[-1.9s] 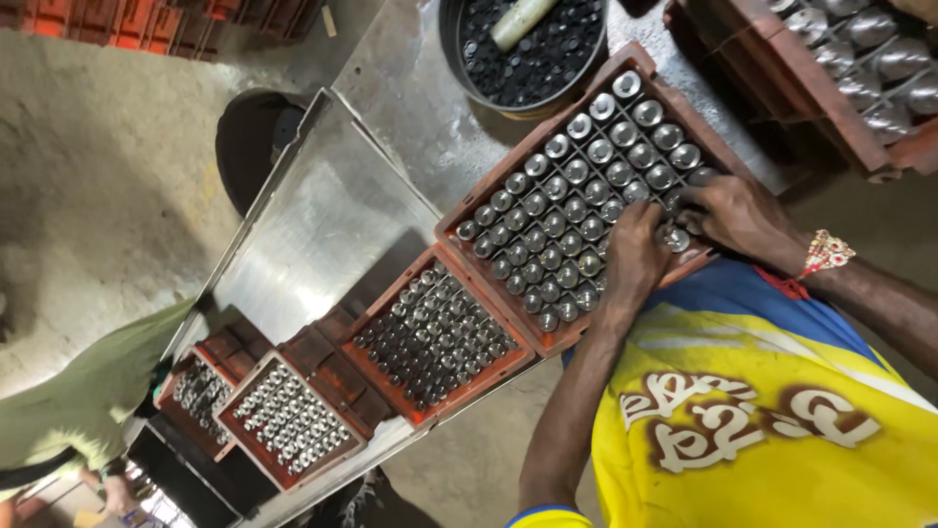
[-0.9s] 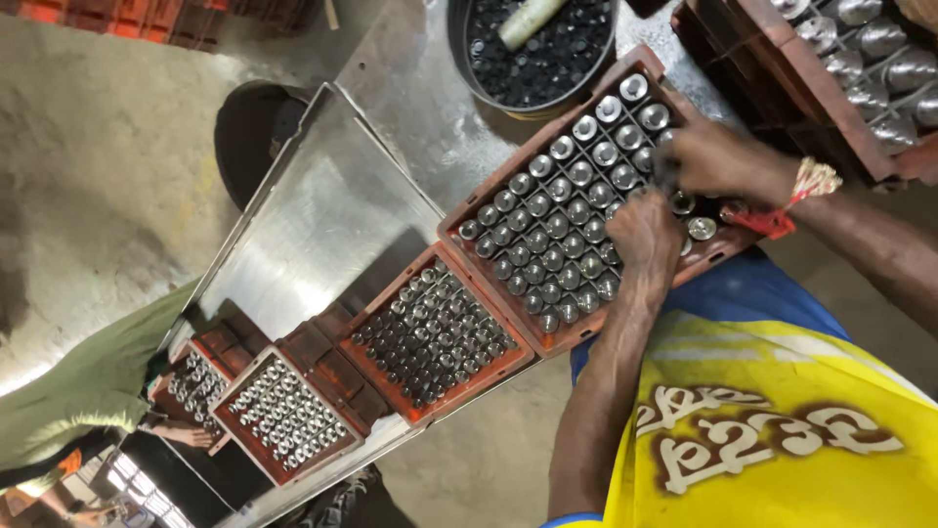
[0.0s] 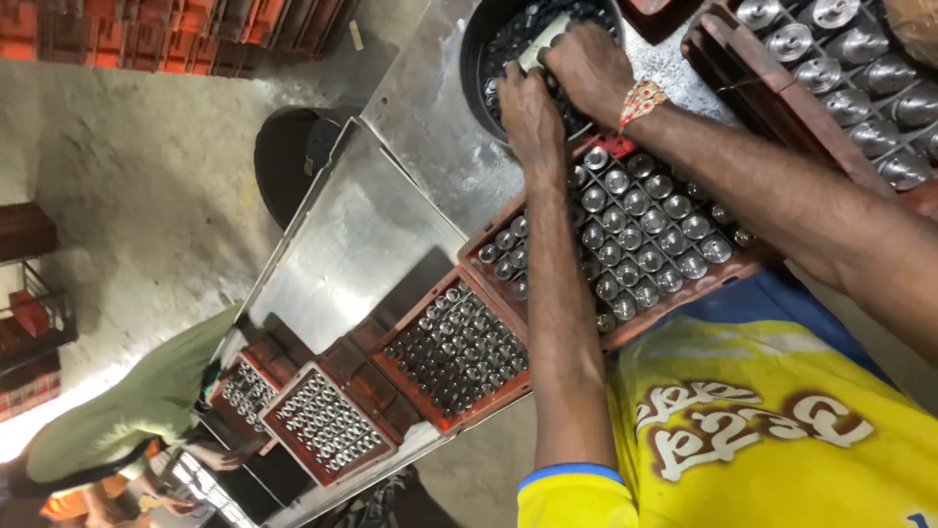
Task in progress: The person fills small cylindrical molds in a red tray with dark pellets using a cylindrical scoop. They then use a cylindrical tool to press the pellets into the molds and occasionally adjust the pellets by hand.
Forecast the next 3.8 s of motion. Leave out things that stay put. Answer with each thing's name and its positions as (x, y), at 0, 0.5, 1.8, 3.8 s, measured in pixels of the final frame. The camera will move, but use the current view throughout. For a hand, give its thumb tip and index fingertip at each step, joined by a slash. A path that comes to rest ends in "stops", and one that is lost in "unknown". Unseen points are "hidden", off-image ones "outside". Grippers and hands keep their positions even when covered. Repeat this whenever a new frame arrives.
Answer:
left hand: (537, 87)/(534, 83) (566, 244)/(564, 238) (559, 362)/(555, 347) (538, 53)/(546, 38)
right hand: (529, 58)/(526, 55) (669, 180)/(671, 165) (760, 223)/(749, 210) (531, 72)/(537, 44)

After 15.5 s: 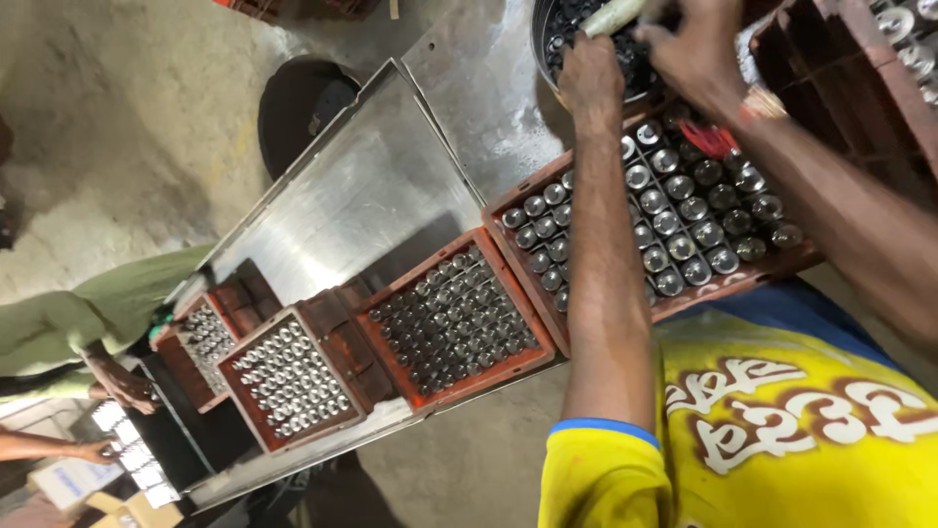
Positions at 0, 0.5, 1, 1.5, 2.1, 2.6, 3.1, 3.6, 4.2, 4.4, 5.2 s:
cream cylindrical pressing tool: hidden hidden hidden hidden outside outside (508, 212) (535, 173) (578, 172) (614, 133) (677, 115)
left hand: (603, 47)/(606, 35) (603, 41)/(607, 27) (735, 221)/(737, 204) (753, 264)/(740, 253) (758, 247)/(744, 224) (586, 289)/(556, 264) (560, 275)/(516, 254) (569, 272)/(525, 250) stops

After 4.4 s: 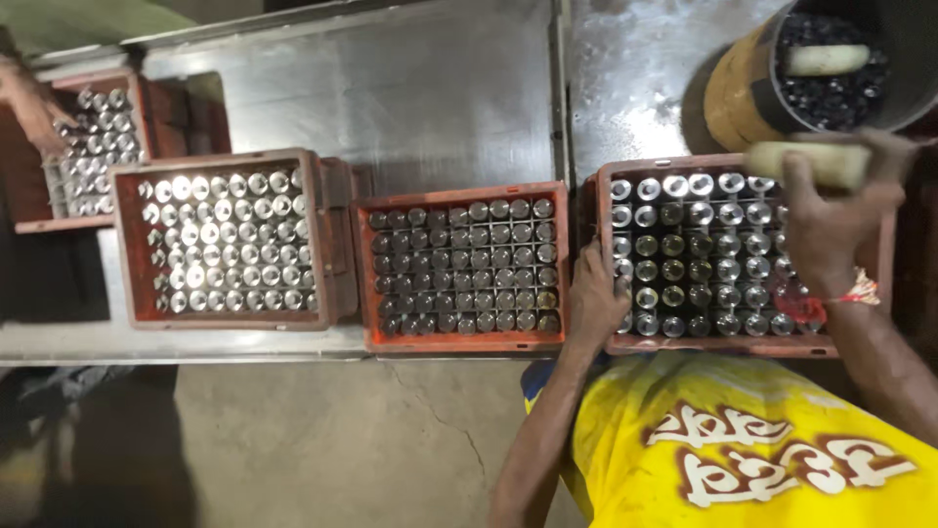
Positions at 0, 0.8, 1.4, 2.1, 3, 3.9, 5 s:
cream cylindrical pressing tool: (806, 163) (882, 178) (880, 181) outside (850, 216) (796, 213) (659, 220)
right hand: (743, 170)/(769, 148) (833, 159)/(858, 149) (890, 164)/(914, 155) (908, 172)/(929, 168) (866, 208)/(888, 200) (796, 198)/(812, 184) (661, 215)/(674, 194)

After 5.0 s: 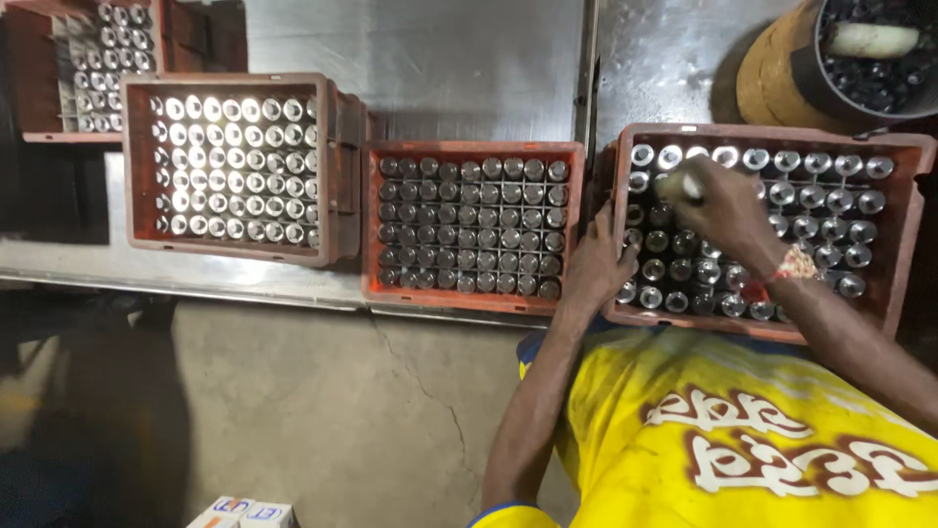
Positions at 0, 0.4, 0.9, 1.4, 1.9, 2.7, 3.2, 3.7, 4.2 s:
cream cylindrical pressing tool: (680, 186) (673, 176) (682, 218) (791, 224) (842, 225) (913, 239) (916, 241) outside outside
left hand: (636, 249)/(605, 199) (649, 274)/(608, 208) (627, 280)/(602, 244) (630, 278)/(592, 231) (629, 278)/(586, 230) (625, 281)/(579, 233) stops
right hand: (684, 181)/(700, 160) (654, 186)/(672, 168) (692, 211)/(706, 190) (736, 221)/(749, 202) (799, 217)/(817, 200) (871, 229)/(884, 225) (916, 226)/(935, 230) (923, 247)/outside (913, 261)/outside

